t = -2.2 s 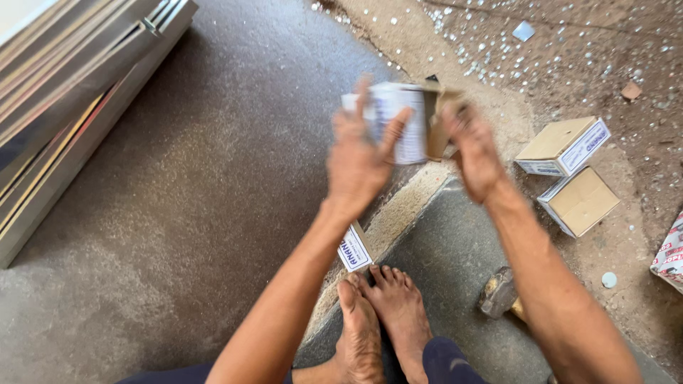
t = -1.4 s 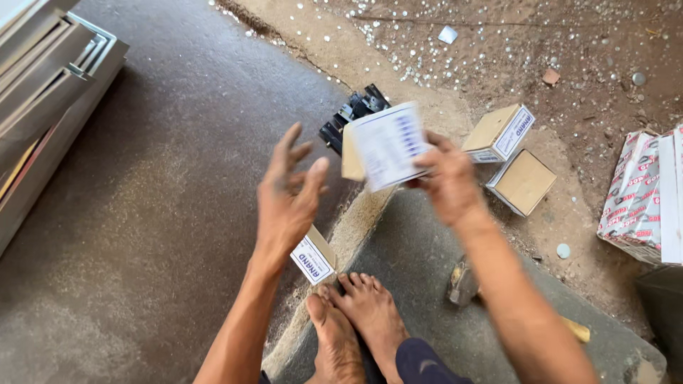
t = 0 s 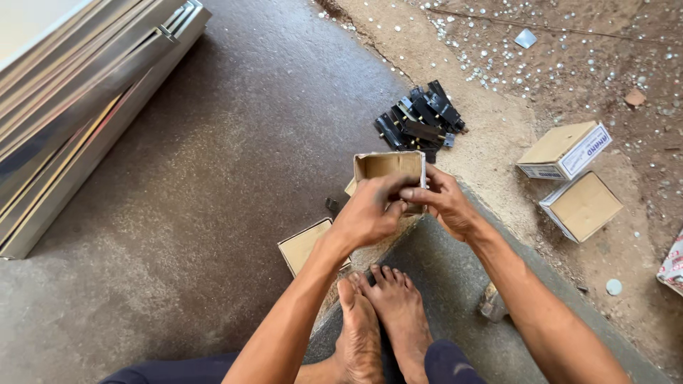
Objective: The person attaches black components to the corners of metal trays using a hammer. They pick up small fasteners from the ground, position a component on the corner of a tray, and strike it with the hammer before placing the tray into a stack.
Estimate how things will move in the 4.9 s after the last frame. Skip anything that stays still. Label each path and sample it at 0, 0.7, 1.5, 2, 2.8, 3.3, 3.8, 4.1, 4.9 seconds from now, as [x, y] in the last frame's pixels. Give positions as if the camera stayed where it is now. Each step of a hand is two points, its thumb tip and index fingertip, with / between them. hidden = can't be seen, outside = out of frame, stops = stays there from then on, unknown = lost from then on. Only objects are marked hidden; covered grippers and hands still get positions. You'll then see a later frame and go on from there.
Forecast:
white printed box lid: [307, 247] [334, 233] [485, 160] [450, 173] hidden hidden hidden hidden hidden
brown cardboard box base: [306, 245] [316, 236] [414, 78] [451, 167] hidden hidden hidden hidden hidden
white printed box lid: [566, 150] [566, 150] [566, 150] [566, 150] [539, 145] [510, 87] [496, 147] [513, 160] hidden
brown cardboard box base: [557, 143] [557, 143] [557, 143] [557, 143] [431, 138] [370, 135] [406, 112] [497, 157] hidden
white printed box lid: [582, 207] [582, 207] [582, 207] [582, 207] [582, 207] [582, 207] [582, 207] [582, 207] [445, 170]
left hand: [398, 204]/[419, 184] [339, 242]/[320, 211] [437, 115]/[424, 60] [431, 177]/[440, 119] [431, 151]/[421, 135] [360, 124]/[364, 94] [430, 125]/[410, 85] [404, 171]/[398, 135] [479, 203]/[445, 134]
right hand: [408, 195]/[398, 169] [373, 287]/[370, 196] [461, 181]/[520, 131] [468, 176]/[484, 150] [508, 181]/[542, 107] [476, 141]/[545, 35] [527, 144]/[495, 140] [556, 166]/[525, 144] [514, 168]/[454, 147]

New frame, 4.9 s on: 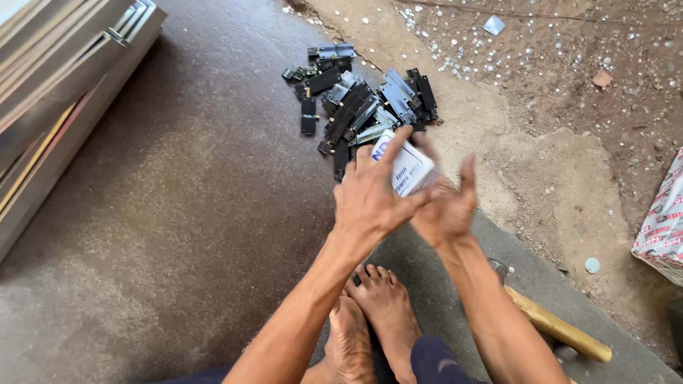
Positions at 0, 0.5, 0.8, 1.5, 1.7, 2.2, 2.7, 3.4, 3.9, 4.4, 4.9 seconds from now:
white printed box lid: [404, 164] [387, 173] [358, 169] [313, 169] [351, 172] [369, 207] [554, 185] [547, 170] stops
brown cardboard box base: hidden hidden [395, 184] [440, 101] [366, 140] [538, 118] hidden hidden hidden hidden hidden
dark metal toolbox: outside outside outside outside outside outside outside outside outside outside [609, 255]
left hand: [439, 195]/[404, 127] [417, 201]/[384, 128] [383, 155]/[345, 117] [303, 148]/[287, 135] [336, 155]/[308, 131] [358, 189]/[363, 167] [378, 190]/[371, 184] [577, 216]/[573, 206] outside/[652, 264] outside [562, 236]/[551, 229]
right hand: [471, 159]/[417, 140] [438, 163]/[380, 151] [415, 161]/[382, 165] [435, 94]/[453, 64] [391, 172]/[391, 126] [531, 148]/[483, 155] [552, 203]/[542, 201] [482, 327]/[472, 311] outside outside [673, 313]/outside

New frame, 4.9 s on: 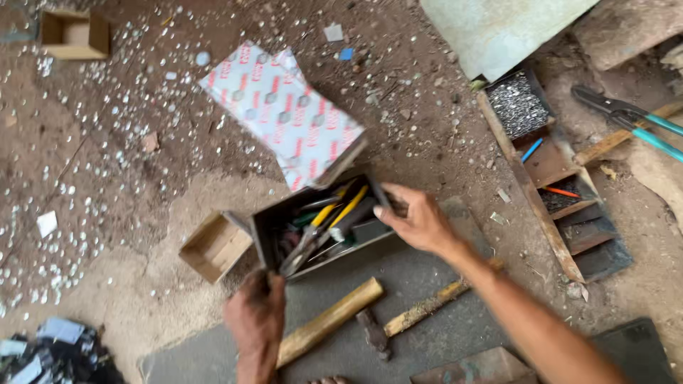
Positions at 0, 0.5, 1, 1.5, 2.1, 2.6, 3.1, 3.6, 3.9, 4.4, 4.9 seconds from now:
dark metal toolbox: [322, 225] [342, 221] [345, 245] stops
handful of small rivets: hidden [550, 95] [536, 91] [502, 127] outside outside outside outside outside stops
left hand: [275, 271]/[269, 269] [283, 260]/[272, 258] [287, 247]/[285, 250] [262, 335]/[264, 336] outside outside outside outside outside outside outside
right hand: [390, 206]/[388, 188] [544, 98]/[553, 89] [533, 95]/[547, 114] [504, 92]/[511, 118] outside outside outside outside outside outside outside

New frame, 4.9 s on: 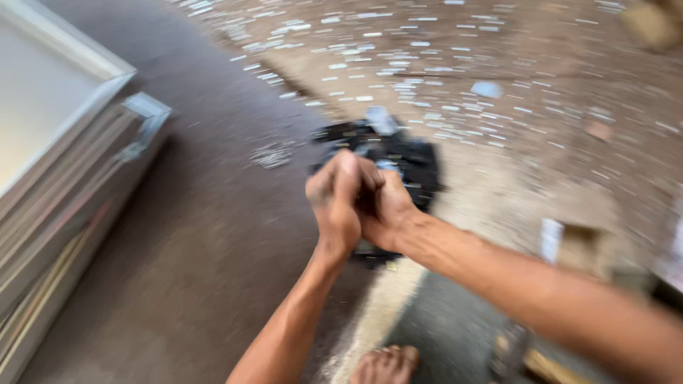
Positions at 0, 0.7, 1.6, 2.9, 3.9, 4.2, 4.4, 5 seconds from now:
yellow-handled tin snips: [560, 266] [560, 266] [560, 266] [566, 309] outside outside outside outside
left hand: [349, 156]/[361, 183] [647, 310]/[610, 312] [600, 283]/[590, 274] [564, 291]/[614, 265] [577, 307]/[566, 307] [568, 302]/[553, 292] [564, 307]/[549, 299] [553, 292]/[552, 286]
right hand: [359, 168]/[345, 171] [532, 283]/[519, 288] outside [603, 294]/[631, 290] outside outside outside outside

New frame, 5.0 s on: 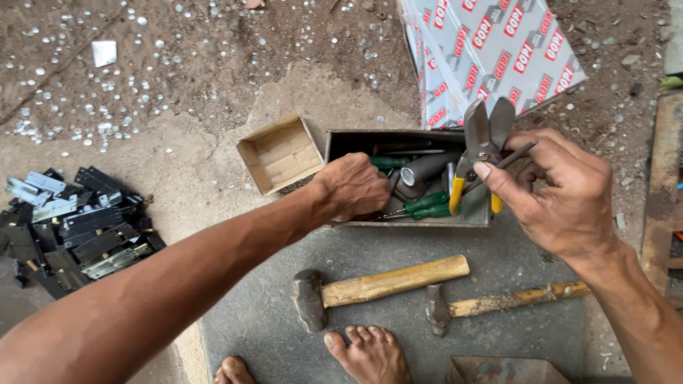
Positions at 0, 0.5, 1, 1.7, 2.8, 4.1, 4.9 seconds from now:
yellow-handled tin snips: [483, 155] [504, 145] [477, 154] [479, 144] [439, 131] [363, 226] hidden
small ball-peen hammer: [506, 301] [506, 301] [506, 301] [506, 301] [506, 301] [259, 315] outside
pile of black latch bolts: [77, 231] [77, 231] [77, 231] [77, 231] [77, 231] [77, 231] [105, 256]
left hand: [354, 197]/[346, 195] [380, 174]/[377, 164] [367, 180]/[363, 186] [388, 172]/[375, 182] [367, 185]/[378, 182] outside outside
right hand: [485, 180]/[504, 164] [325, 342]/[322, 319] [337, 340]/[332, 326] [330, 335]/[346, 321] [334, 332]/[342, 312] [288, 298]/[275, 276] [30, 381]/outside

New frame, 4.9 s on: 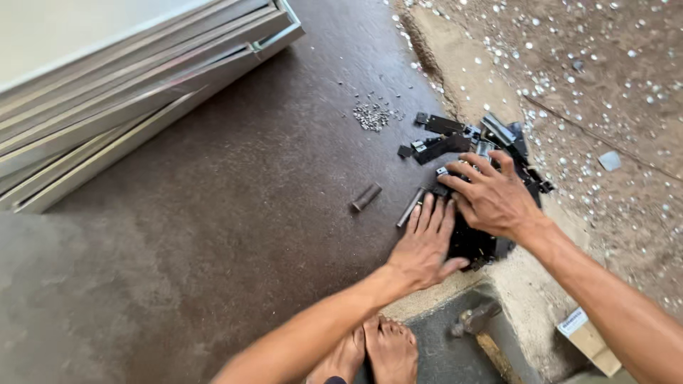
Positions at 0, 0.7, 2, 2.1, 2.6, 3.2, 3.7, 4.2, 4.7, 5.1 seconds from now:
pile of black latch bolts: [482, 187] [457, 145] stops
thick dark metal punch: [366, 197] [340, 181] [385, 198] [385, 198] [385, 198] [385, 198] [385, 198] [385, 198] [385, 198] hidden
stack of metal trays: [117, 75] [117, 75] [94, 32] [88, 18] outside [90, 79] stops
shallow metal tray: [75, 27] [75, 27] [75, 27] [75, 27] outside outside [154, 255] [150, 283] [169, 244] [169, 244]
left hand: [467, 259]/[447, 200] [268, 352]/[238, 342] outside/[35, 152] outside/[27, 142] outside outside [211, 321]/[228, 335] [262, 325]/[248, 328] [352, 189]/[355, 187] [392, 168]/[393, 161]
right hand: [456, 199]/[444, 178] [353, 187]/[331, 174] [178, 27]/[205, 30] [156, 5]/[183, 18] outside outside [253, 287]/[235, 281] [422, 147]/[415, 126] [453, 142]/[438, 108] [413, 195]/[405, 183]

